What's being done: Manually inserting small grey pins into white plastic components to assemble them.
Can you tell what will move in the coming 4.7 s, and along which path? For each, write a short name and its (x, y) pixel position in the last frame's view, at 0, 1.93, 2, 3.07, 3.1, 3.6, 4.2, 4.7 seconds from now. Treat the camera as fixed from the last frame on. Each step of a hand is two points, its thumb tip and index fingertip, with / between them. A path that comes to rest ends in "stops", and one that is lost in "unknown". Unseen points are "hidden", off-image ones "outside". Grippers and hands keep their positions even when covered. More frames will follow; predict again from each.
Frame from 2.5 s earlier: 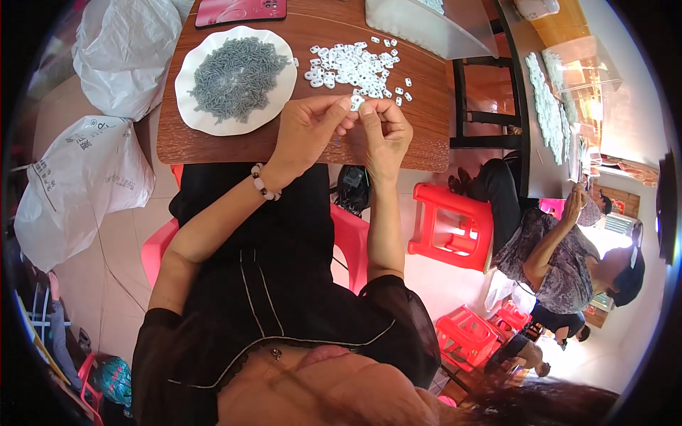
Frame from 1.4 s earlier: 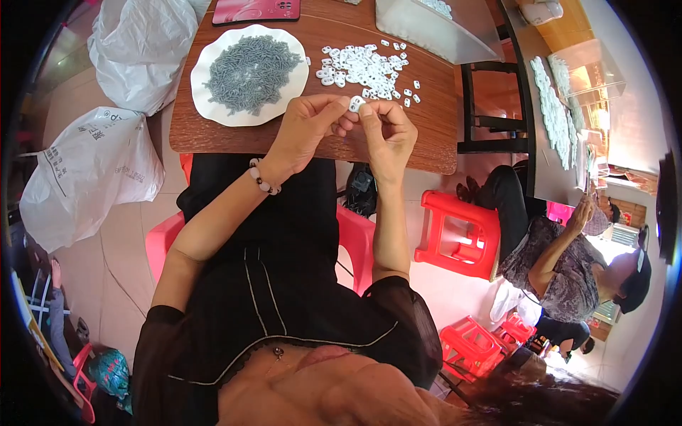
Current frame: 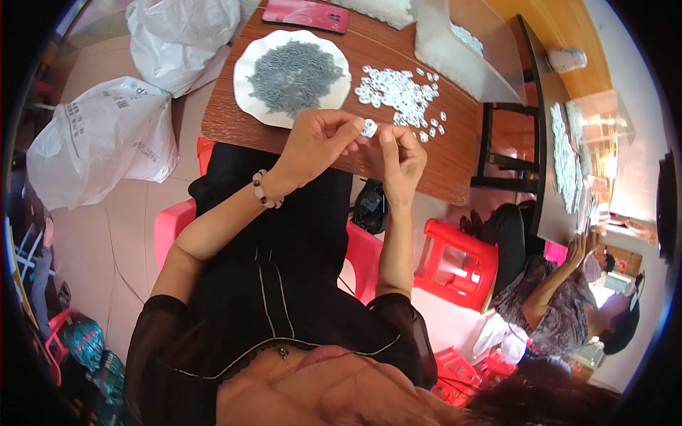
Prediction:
white plastic housing: (369, 129) (274, 29) (274, 29) (274, 29) (274, 29) (263, 26) (291, 53) (342, 113)
left hand: (360, 121)/(367, 126) (245, 55)/(245, 47) (245, 54)/(247, 45) (265, 27)/(261, 23) (269, 25)/(264, 21) (264, 29)/(260, 26) (286, 56)/(294, 45) (336, 120)/(347, 103)
right hand: (383, 133)/(377, 133) (363, 131)/(363, 117) (369, 130)/(370, 117) (567, 191)/(568, 184) (565, 193)/(566, 186) (556, 184)/(556, 178) (564, 185)/(562, 188) (427, 145)/(418, 136)

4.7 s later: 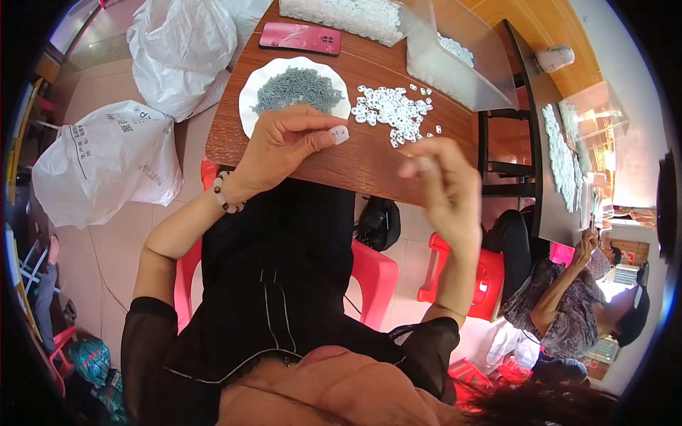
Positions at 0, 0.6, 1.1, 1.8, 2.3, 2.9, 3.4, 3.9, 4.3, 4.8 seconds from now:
white plastic housing: (339, 134) (347, 148) (347, 149) (340, 139) (341, 137) (334, 148) (333, 149) (334, 142) stops
thin toothpick: (407, 154) (359, 150) (357, 150) (356, 136) (351, 143) hidden hidden (343, 150) (343, 154) (338, 152)
left hand: (334, 141)/(343, 124) (343, 153)/(352, 140) (340, 153)/(351, 141) (337, 140)/(343, 134) (333, 138)/(339, 135) (332, 141)/(336, 145) (329, 142)/(334, 145) (324, 136)/(332, 139) stops
right hand: (421, 159)/(412, 151) (369, 157)/(372, 156) (367, 153)/(372, 152) (365, 142)/(365, 144) (356, 143)/(351, 139) (344, 142)/(347, 146) (343, 147)/(347, 152) (354, 142)/(353, 142) (352, 159)/(354, 160) (342, 158)/(347, 163)

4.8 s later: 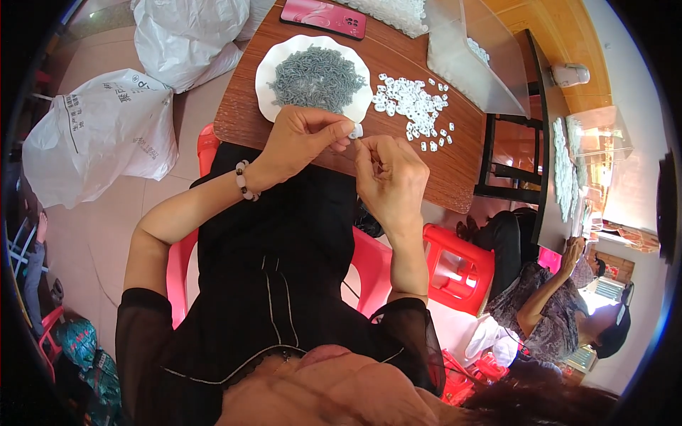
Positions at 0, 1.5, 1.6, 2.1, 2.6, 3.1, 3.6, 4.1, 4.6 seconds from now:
white plastic housing: (356, 130) (355, 135) (356, 135) (261, 30) (281, 33) stops
thin toothpick: (360, 141) (387, 140) (394, 137) hidden hidden hidden hidden hidden hidden
left hand: (349, 126)/(352, 127) (349, 129)/(353, 130) (350, 128)/(353, 132) (254, 27)/(260, 27) (284, 27)/(279, 27) (276, 25)/(273, 24) (279, 33)/(274, 36) (274, 49)/(270, 33) (264, 48)/(269, 40)
right hand: (364, 148)/(369, 153) (394, 145)/(392, 148) (401, 143)/(399, 147) (576, 196)/(576, 190) (558, 197)/(559, 193) (565, 202)/(565, 202) (538, 178)/(539, 173) (397, 117)/(399, 107) (391, 110)/(396, 99)

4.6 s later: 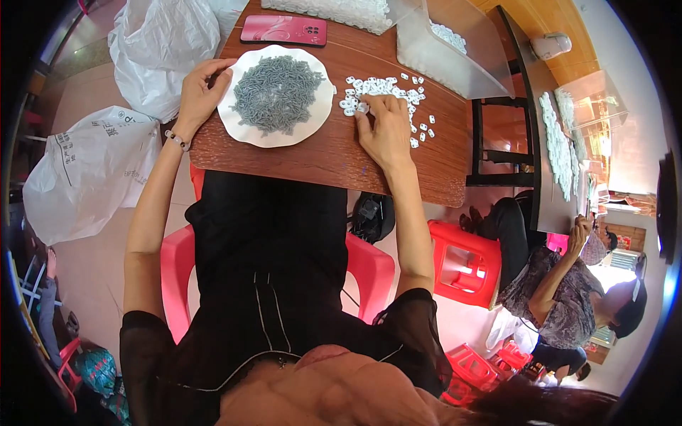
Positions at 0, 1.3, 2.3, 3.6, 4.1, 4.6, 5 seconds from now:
white plate of grey pins: (276, 96) (256, 102) (256, 108) (270, 93) stops
pile of white plastic components: (382, 96) (395, 104) (402, 100) (377, 104) (384, 105) stops
small white plastic component: hidden hidden hidden hidden (379, 129) (371, 126) (334, 150)
left hand: (229, 71)/(233, 63) (209, 77)/(217, 68) (208, 80)/(215, 72) (225, 65)/(230, 59) (203, 70)/(204, 58) (296, 147)/(300, 136) (332, 156)/(333, 157)
right hand: (363, 112)/(366, 100) (329, 123)/(344, 89) (323, 96)/(334, 67) (399, 107)/(399, 94) (383, 131)/(381, 125) (374, 128)/(370, 127) (339, 156)/(333, 151)

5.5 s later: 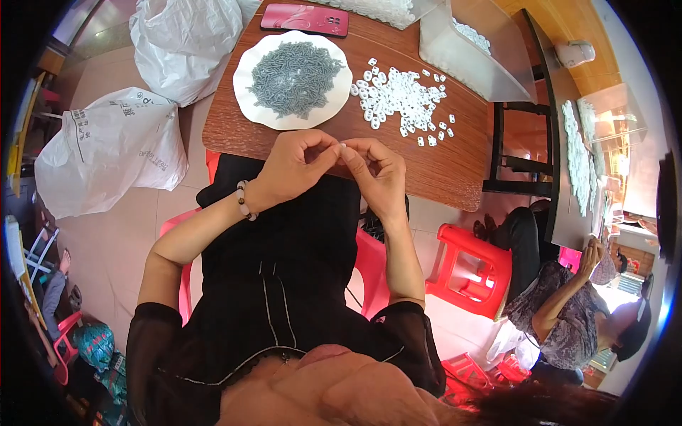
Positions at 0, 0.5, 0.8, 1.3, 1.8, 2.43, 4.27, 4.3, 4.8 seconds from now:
small white plastic component: (342, 146) (357, 147) (357, 146) (358, 144) (315, 93) (317, 72) hidden hidden hidden
left hand: (336, 150)/(338, 151) (316, 118)/(318, 108) (327, 60)/(326, 53) (317, 59)/(311, 57) (300, 63)/(302, 66) (310, 71)/(309, 70) (332, 84)/(329, 105) (334, 89)/(330, 110) (352, 118)/(350, 137)
right hand: (346, 151)/(344, 147) (360, 147)/(359, 149) (361, 145)/(360, 149) (360, 144)/(360, 146) (320, 88)/(318, 86) (320, 72)/(318, 77) (330, 100)/(335, 94) (334, 104)/(339, 99) (359, 139)/(366, 133)

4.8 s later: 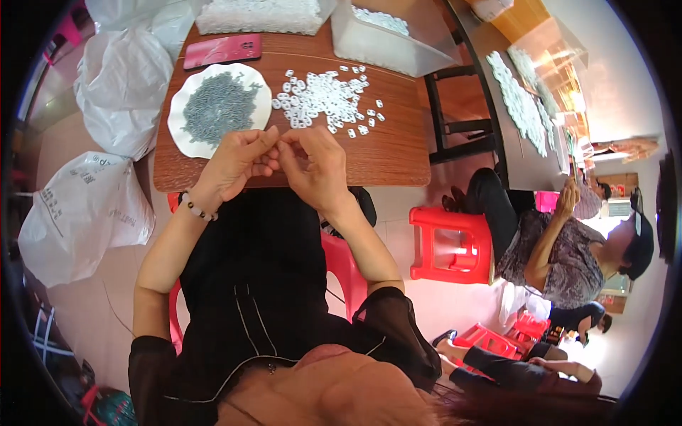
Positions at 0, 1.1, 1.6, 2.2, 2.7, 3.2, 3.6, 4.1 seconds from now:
left hand: (274, 131)/(279, 148) (271, 139)/(280, 144) (266, 138)/(273, 141) (273, 147)/(279, 149) (275, 151)/(279, 153) (275, 154)/(278, 156) (275, 152)/(278, 158) (269, 141)/(279, 151)

